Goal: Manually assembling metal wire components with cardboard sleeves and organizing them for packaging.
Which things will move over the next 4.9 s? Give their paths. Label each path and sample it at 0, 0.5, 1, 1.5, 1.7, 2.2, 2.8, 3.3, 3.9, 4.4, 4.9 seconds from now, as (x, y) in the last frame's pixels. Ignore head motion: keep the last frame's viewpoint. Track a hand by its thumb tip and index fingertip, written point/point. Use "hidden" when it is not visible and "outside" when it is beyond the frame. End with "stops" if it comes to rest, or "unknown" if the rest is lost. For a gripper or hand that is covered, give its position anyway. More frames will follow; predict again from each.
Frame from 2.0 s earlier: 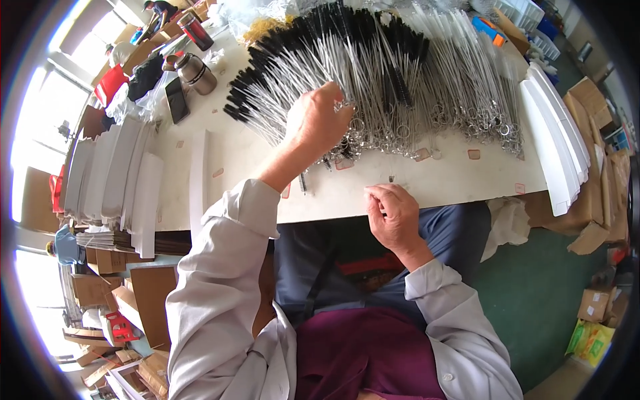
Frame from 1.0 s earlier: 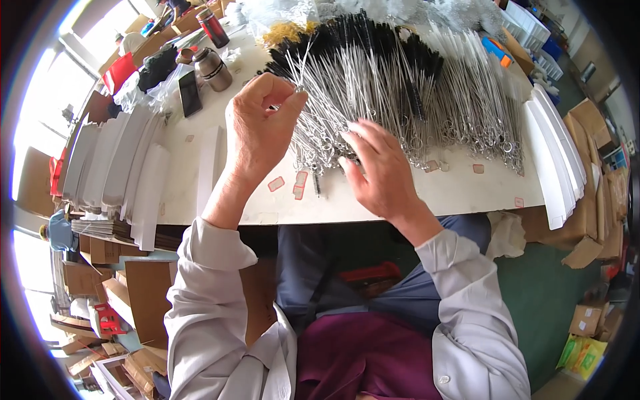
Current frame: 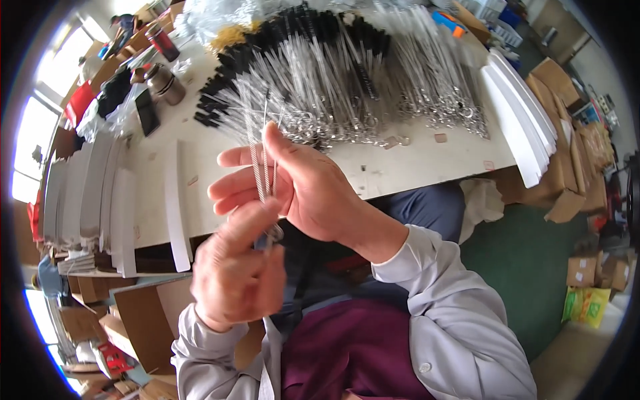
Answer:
bunch of black-bristled wire brushes: (259, 155) (388, 101) (467, 130) (468, 132) (465, 132) (466, 130) (440, 79) (455, 77) (357, 140) (333, 185) (314, 205)
bunch of white-bristled wire brushes: hidden hidden hidden hidden hidden (425, 70) (418, 31) (390, 33) (363, 174) (325, 197) (315, 212)
left hand: (270, 242)/(251, 257) (363, 227)/(358, 226) (400, 144)/(395, 144) (418, 106)/(418, 95) (415, 103)/(413, 99) (418, 89)/(409, 89) (401, 34)/(398, 38) outside (313, 77)/(305, 90) (263, 143)/(257, 148) (275, 203)/(274, 198)
right hand: (279, 118)/(226, 162) (385, 123)/(348, 129) (459, 136)/(444, 136) (455, 142)/(439, 143) (454, 141)/(438, 141) (455, 140)/(439, 141) (431, 77)/(417, 79) (446, 81)/(431, 83) (374, 171)/(352, 194) (353, 214)/(339, 225) (339, 233)/(329, 226)

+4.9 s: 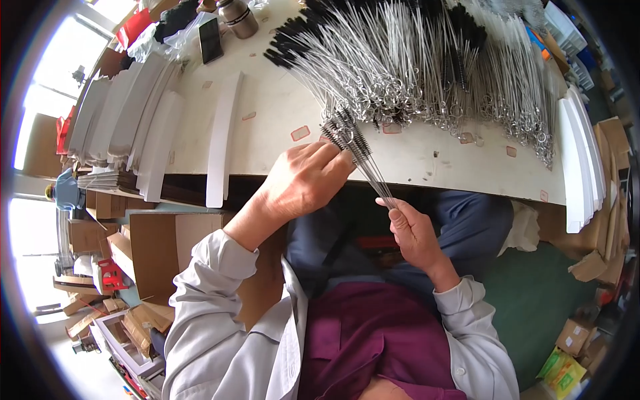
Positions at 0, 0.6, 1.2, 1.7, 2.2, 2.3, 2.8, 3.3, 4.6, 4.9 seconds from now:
bunch of black-bristled wire brushes: (372, 175) (363, 203) (351, 206) (355, 195) (352, 205) (349, 206) (337, 223) (338, 216) hidden hidden
bunch of white-bristled wire brushes: (374, 182) (369, 212) (358, 214) (360, 200) (357, 208) (353, 209) (343, 224) (346, 219) hidden hidden
long white cardboard sleeve: (222, 138) (230, 129) (224, 147) (224, 147) (229, 137) (227, 137) (223, 152) (224, 154) (276, 173) (286, 189)
left hand: (336, 161)/(338, 155) (236, 144)/(216, 145) (332, 181)/(343, 186) (312, 186)/(302, 187) (238, 171)/(216, 167) (235, 167)/(239, 168) (254, 162)/(259, 145) (259, 161)/(268, 150) (321, 181)/(338, 177) (343, 217)/(355, 211)
right hand: (391, 211)/(380, 201) (379, 220)/(362, 231) (375, 228)/(358, 235) (373, 218)/(365, 196) (367, 222)/(361, 204) (366, 223)/(359, 205) (361, 240)/(350, 220) (367, 232)/(355, 212) (343, 205)/(353, 188) (351, 209)/(356, 200)

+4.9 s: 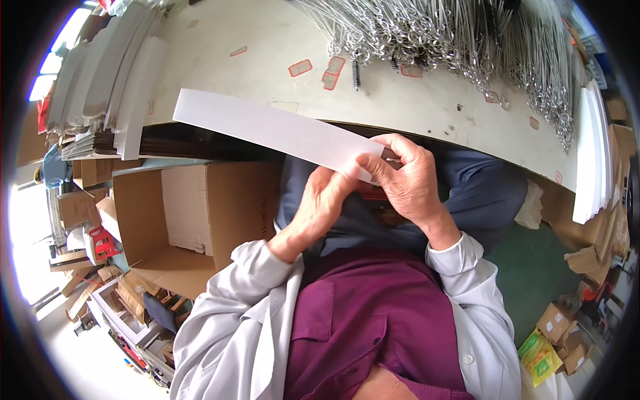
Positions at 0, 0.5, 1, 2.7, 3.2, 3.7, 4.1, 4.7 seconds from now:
long white cardboard sleeve: (280, 132) (310, 191) (322, 195) (359, 198) (352, 197) (356, 199) (353, 204) (355, 205)
left hand: (348, 169)/(361, 162) (331, 202)/(344, 160) (342, 199)/(342, 171) (375, 211)/(370, 172) (369, 202)/(350, 175) (368, 208)/(355, 163) (358, 220)/(349, 188) (360, 222)/(352, 188)
right hand: (359, 159)/(363, 149) (364, 177)/(370, 160) (382, 164)/(387, 162) (379, 192)/(377, 176) (365, 195)/(364, 186) (359, 192)/(364, 190) (370, 185)/(374, 188) (376, 184)/(379, 192)

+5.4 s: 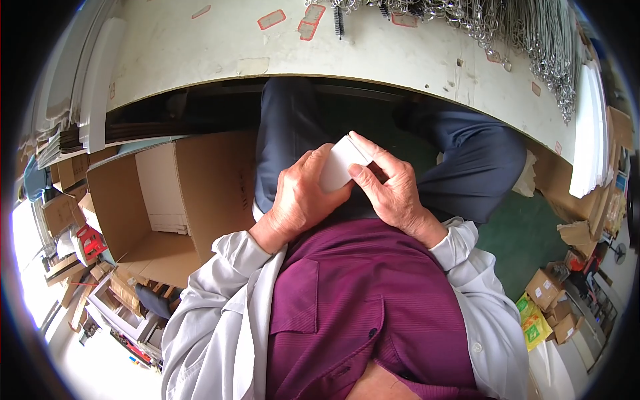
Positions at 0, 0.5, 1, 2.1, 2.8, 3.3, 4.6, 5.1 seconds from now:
long white cardboard sleeve: (338, 168) (311, 173) (97, 92) (96, 76) stops
long white cardboard sleeve: hidden hidden hidden (582, 122) (582, 122) (582, 127) (596, 114) (376, 62)
left hand: (346, 181)/(332, 146) (324, 189)/(313, 165) (125, 99)/(118, 99) (229, 31)/(226, 20) (224, 31)/(224, 22) (225, 30)/(223, 22) (244, 36)/(247, 16) (422, 108)/(459, 52)
right hand: (350, 168)/(352, 135) (372, 134)/(369, 108) (391, 64)/(391, 59) (564, 170)/(584, 164) (566, 168)/(582, 164) (571, 177)/(588, 173) (580, 160)/(595, 155) (462, 126)/(474, 91)

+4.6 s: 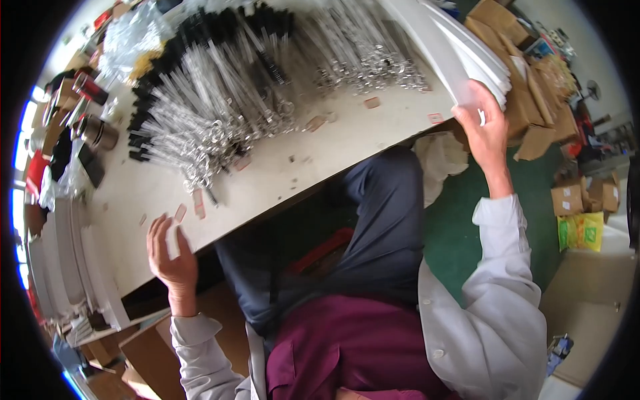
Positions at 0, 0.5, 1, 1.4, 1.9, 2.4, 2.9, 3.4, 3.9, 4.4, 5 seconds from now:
long white cardboard sleeve: (440, 52) (248, 202) (240, 211) (241, 211) (246, 217) (260, 205) (270, 190) (272, 177) (279, 190) (282, 189) (280, 229)
left hand: (175, 229)/(168, 218) (289, 212)/(275, 162) (277, 207)/(270, 165) (277, 211)/(271, 171) (280, 214)/(276, 179) (282, 213)/(269, 177) (275, 213)/(260, 173) (272, 194)/(254, 164) (283, 207)/(262, 176) (240, 229)/(236, 199) (293, 242)/(274, 209)
right hand: (457, 108)/(468, 85) (324, 200)/(305, 175) (314, 191)/(318, 158) (311, 179)/(312, 180) (322, 183)/(316, 191) (319, 199)/(299, 164) (320, 189)/(301, 154) (322, 170)/(306, 144) (295, 203)/(278, 170) (344, 167)/(335, 131) (306, 210)/(285, 196)

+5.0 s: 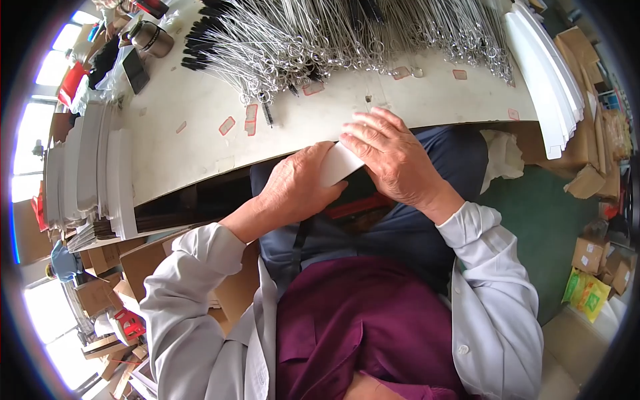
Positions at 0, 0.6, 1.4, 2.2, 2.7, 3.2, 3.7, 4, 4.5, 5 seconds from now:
long white cardboard sleeve: (330, 170) (334, 187) (337, 200) (340, 208) (338, 208) (333, 207) (292, 204) (193, 181) (174, 129) (174, 129)
left hand: (341, 187)/(330, 147) (337, 205)/(326, 166) (348, 212)/(342, 182) (356, 214)/(340, 185) (350, 214)/(336, 186) (347, 215)/(334, 184) (308, 225)/(285, 192) (201, 138)/(179, 141) (275, 66)/(266, 65) (353, 11)/(344, 14)
right hand: (366, 157)/(349, 135) (350, 185)/(349, 178) (348, 194)/(350, 181) (351, 189)/(352, 194) (348, 195)/(348, 193) (337, 212)/(337, 183) (345, 166)/(343, 149) (368, 111)/(369, 104) (369, 110)/(368, 105) (363, 116)/(363, 106)

